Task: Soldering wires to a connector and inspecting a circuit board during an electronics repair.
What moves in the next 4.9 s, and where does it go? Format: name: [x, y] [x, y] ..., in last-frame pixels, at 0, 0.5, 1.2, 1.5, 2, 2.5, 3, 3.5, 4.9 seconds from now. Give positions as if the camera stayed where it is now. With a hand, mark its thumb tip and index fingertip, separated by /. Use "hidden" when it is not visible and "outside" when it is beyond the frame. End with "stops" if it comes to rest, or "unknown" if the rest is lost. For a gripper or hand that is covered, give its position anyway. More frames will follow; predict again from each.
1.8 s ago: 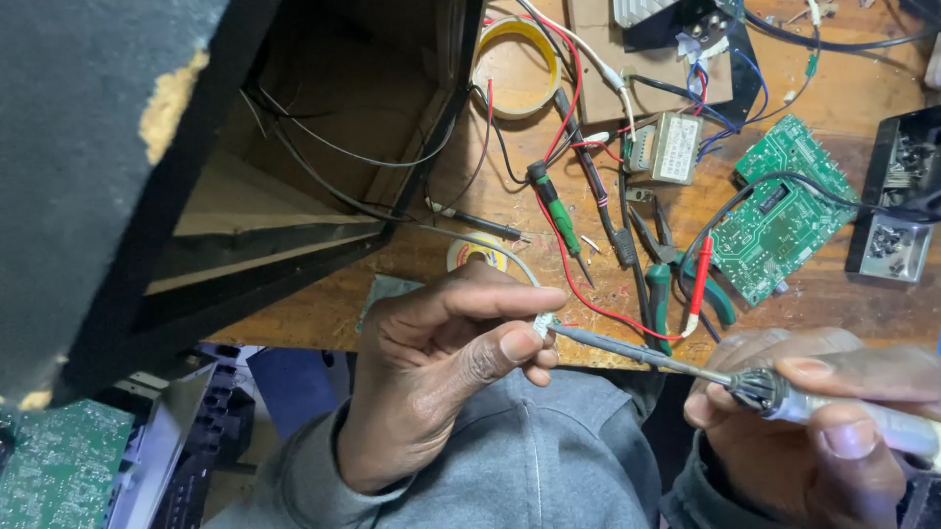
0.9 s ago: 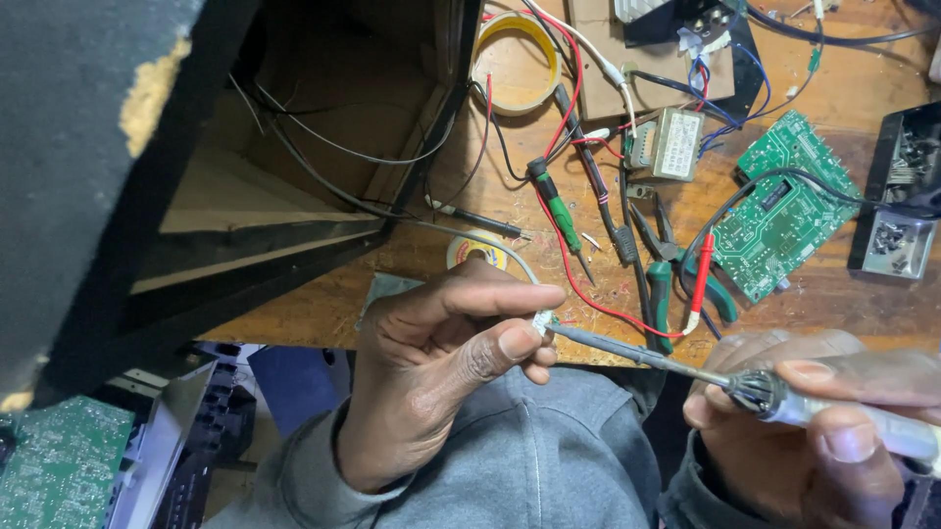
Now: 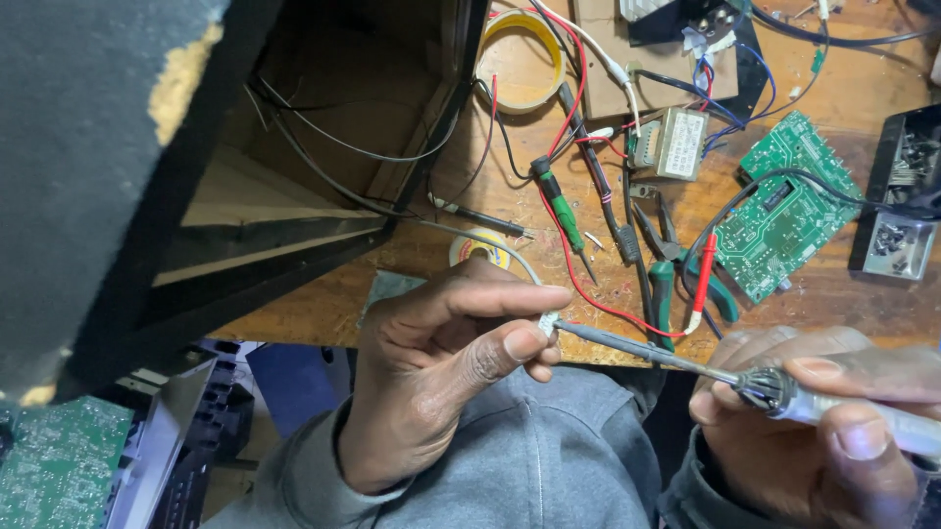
soldering iron: [769, 391] [771, 393] [764, 394] [762, 392] [765, 389] [738, 270] [678, 240] [677, 227] [914, 240]
small white connector on grey cable: [548, 323] [549, 319] [550, 320] [548, 319] [547, 319] [551, 313] [591, 312] [601, 324] [588, 278]
left hand: [542, 336]/[558, 299] [541, 329]/[558, 292] [545, 338]/[557, 298] [541, 332]/[554, 295] [540, 330]/[553, 294] [549, 330]/[557, 293] [574, 320]/[591, 287] [593, 336]/[586, 308] [578, 300]/[584, 254]
right hand: [856, 422]/[801, 374] [852, 420]/[796, 371] [849, 433]/[800, 378] [842, 426]/[791, 376] [847, 419]/[801, 372] [710, 383]/[752, 314] [606, 321]/[693, 278] [614, 345]/[705, 280] [911, 278]/outside

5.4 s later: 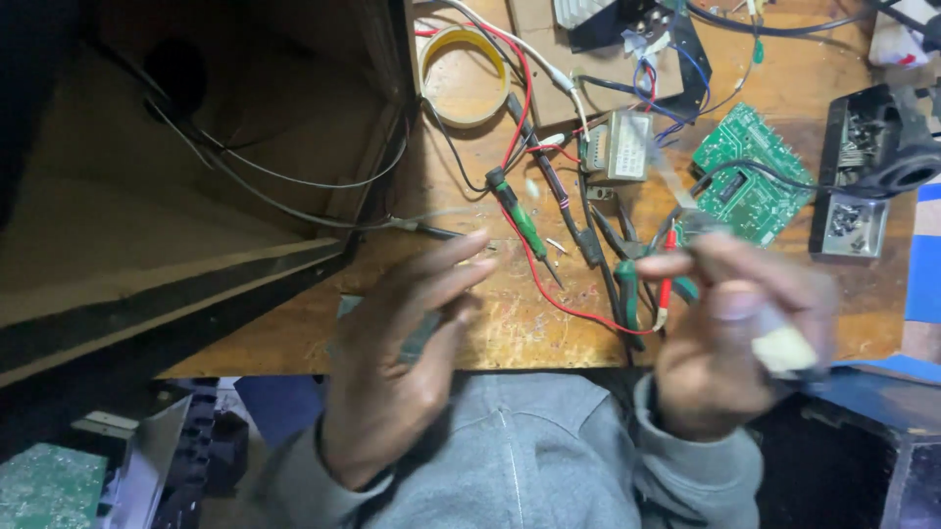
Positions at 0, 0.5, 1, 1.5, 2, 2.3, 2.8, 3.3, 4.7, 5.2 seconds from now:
soldering iron: [709, 235] [681, 279] [603, 376] [607, 372] [666, 268] [642, 266] [579, 214] [563, 229] [781, 283] [715, 295]
small white connector on grey cable: [532, 190] [532, 190] [532, 190] [532, 190] [532, 190] [532, 190] [532, 190] [532, 190] [508, 248] [522, 264]
piece of sandpaper: [397, 326] [424, 353] [451, 409] [465, 416] [393, 336] [384, 282] [355, 300] [324, 319] stops
solder spool with yellow label: [436, 267] [436, 267] [436, 267] [436, 267] [436, 267] [436, 267] [482, 309] [455, 312] [418, 324] [418, 335]
left hand: [471, 302]/[493, 265] [434, 429]/[418, 335] [476, 435]/[477, 372] [482, 433]/[488, 391] [407, 370]/[387, 368] [380, 331]/[367, 324] [500, 307]/[508, 259] [507, 300]/[491, 299] [486, 307]/[479, 308] [492, 322]/[482, 321]
right hand: [736, 292]/[733, 252] [757, 319]/[719, 275] [621, 382]/[607, 360] [645, 371]/[623, 374] [688, 274]/[697, 264] [688, 289]/[645, 248] [533, 267]/[549, 229] [517, 290]/[551, 259] [848, 288]/[794, 262] [778, 288]/[726, 282]

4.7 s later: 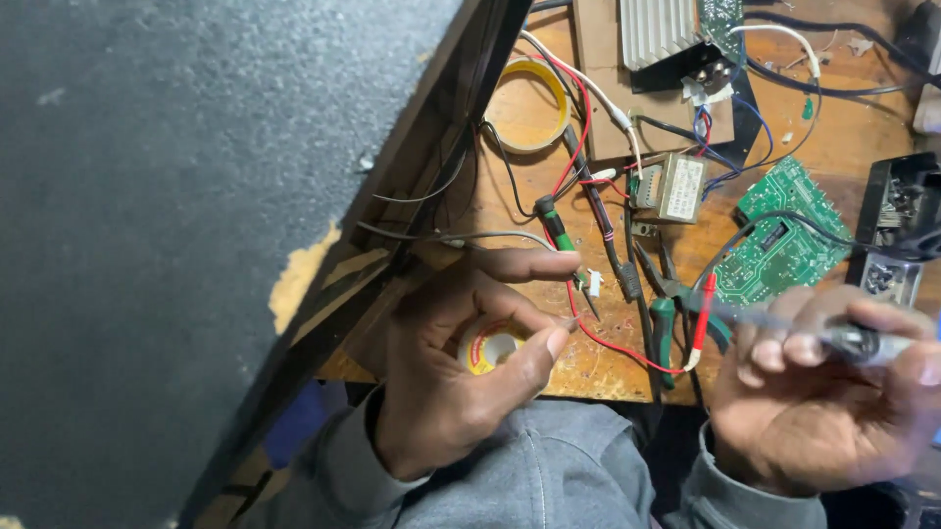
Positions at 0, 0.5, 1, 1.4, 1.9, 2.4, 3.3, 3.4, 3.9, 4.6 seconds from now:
soldering iron: [848, 341] [779, 346] [767, 345] [764, 343] [762, 344] [761, 344] [778, 351] [773, 352] stops
small white connector on grey cable: [594, 284] [612, 300] [611, 305] [615, 302] [615, 305] [613, 305] [597, 325] stops
left hand: [562, 338]/[556, 338] [569, 353]/[563, 353] stops
right hand: [922, 354]/[862, 322] [850, 347]/[790, 334] [826, 351]/[778, 336] [823, 347]/[773, 332] [821, 345]/[772, 331] [825, 349]/[773, 333] [848, 349]/[788, 350] [847, 349]/[789, 347] [841, 353]/[781, 347] [844, 355]/[782, 351]

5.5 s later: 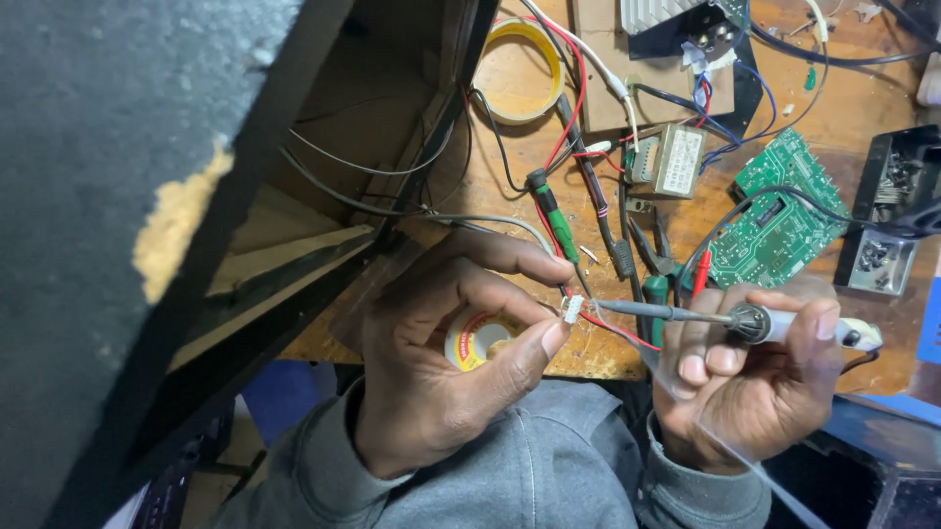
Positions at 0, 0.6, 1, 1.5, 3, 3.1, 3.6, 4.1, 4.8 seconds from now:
soldering iron: [751, 323] [752, 326] [792, 305] [697, 232] [710, 256] [709, 262] [713, 273] outside outside
small white connector on grey cable: [573, 309] [572, 308] [562, 285] [603, 289] [645, 331] [645, 340] [644, 356] [608, 306] [558, 218]
solder spool with yellow label: [484, 339] [483, 341] [502, 360] [517, 359] [532, 362] [535, 371] [536, 391] [509, 339] [481, 287]
left hand: [559, 325]/[554, 327] [558, 327]/[552, 328] [533, 317]/[538, 321] [551, 310]/[552, 320] [629, 357]/[625, 332] [640, 371]/[638, 345] [635, 384]/[636, 372] [584, 320]/[591, 316] [552, 263]/[544, 230]
right hand: [824, 313]/[749, 359] [828, 318]/[751, 349] [879, 315]/[819, 289] [619, 303]/[683, 257] [670, 334]/[729, 271] [671, 344]/[727, 281] [672, 360]/[741, 301] outside [903, 276]/[926, 286]

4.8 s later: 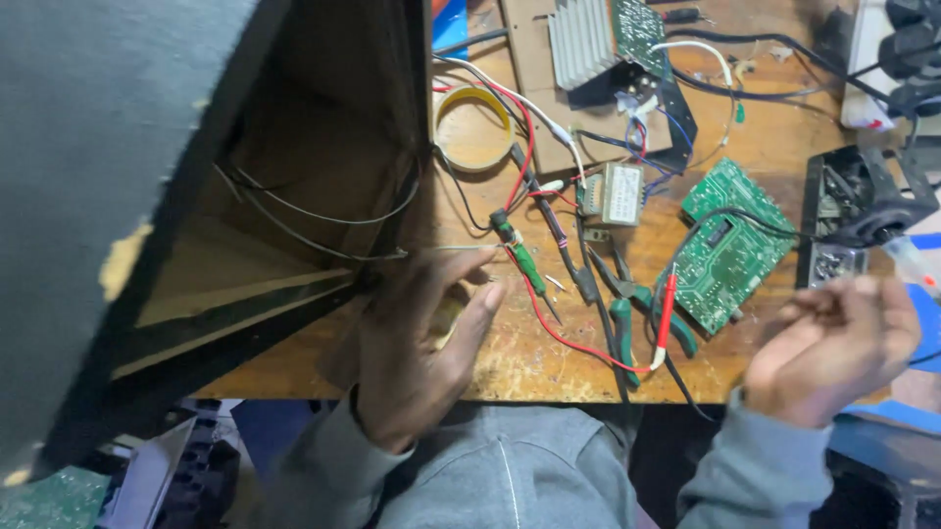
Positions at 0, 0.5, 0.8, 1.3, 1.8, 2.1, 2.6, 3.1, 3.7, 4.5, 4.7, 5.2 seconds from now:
small white connector on grey cable: [504, 250] [507, 237] [509, 229] [509, 229] [509, 229] [507, 240] [556, 284] [537, 348] [533, 354] hidden hidden hidden
solder spool with yellow label: [445, 316] [493, 207] [493, 195] stops
green-handled long-nose pliers: [632, 301] [636, 296] [625, 304] [762, 283] [804, 274] [753, 320] [676, 321] [588, 339] [630, 328] [584, 367] [583, 369] [586, 377]
black pen-shaped probe: hidden hidden hidden [503, 276] [545, 294] [525, 298] stops
left hand: [501, 290]/[491, 261] [502, 236]/[511, 212] [489, 270]/[472, 298] [510, 291]/[508, 283] [525, 304]/[521, 297] [492, 251]/[491, 269] [547, 316]/[542, 273] [537, 337]/[526, 347] [534, 354]/[516, 361] [536, 369]/[523, 362] [534, 373]/[524, 365] [539, 373]/[535, 367]
right hand: [847, 284]/[869, 292] [610, 336]/[637, 317] [623, 335]/[647, 310] [681, 316]/[714, 280] [779, 299]/[758, 277] [743, 329]/[689, 380] [662, 330]/[626, 380] [589, 362]/[563, 412] [603, 349]/[583, 282] [573, 353]/[585, 376] [578, 360]/[594, 371] [600, 375]/[607, 392]

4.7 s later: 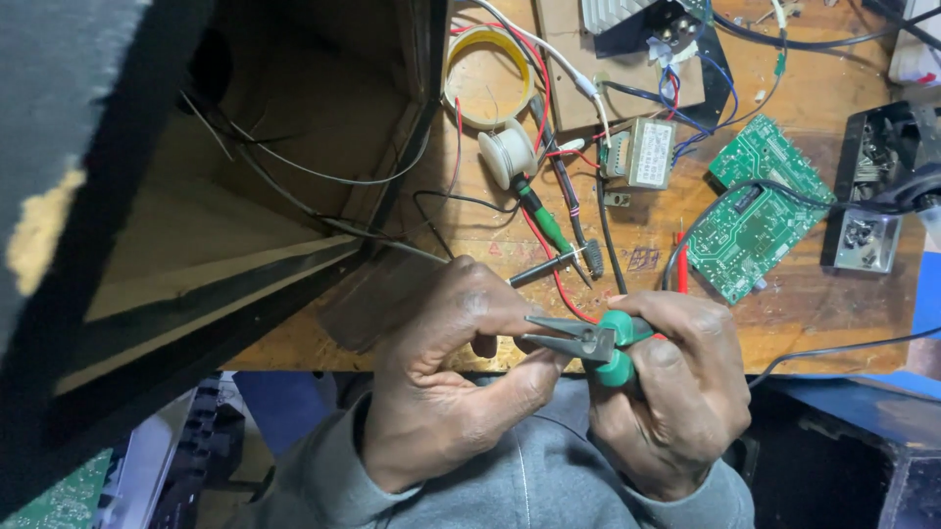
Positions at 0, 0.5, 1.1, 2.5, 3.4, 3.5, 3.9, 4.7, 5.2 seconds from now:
small white connector on grey cable: hidden hidden hidden [560, 297] [558, 332] [555, 334] [561, 357] [531, 350] hidden
green-handled long-nose pliers: [607, 345] [609, 353] [604, 350] [695, 259] [693, 244] [692, 244] [658, 234] [621, 304] [589, 332]
left hand: [556, 350]/[547, 342] [561, 350]/[557, 344] [555, 350]/[551, 339] [551, 326]/[534, 304] [534, 333]/[526, 325] [536, 333]/[524, 329] [531, 332]/[518, 351] [528, 330]/[513, 337] [537, 341]/[525, 344]
right hand: [602, 335]/[617, 346] [624, 350]/[631, 368] [625, 338]/[633, 371] [589, 318]/[661, 353] [565, 302]/[652, 328] [558, 301]/[645, 338] [557, 316]/[625, 317] [609, 296]/[574, 314] [572, 313]/[599, 322]

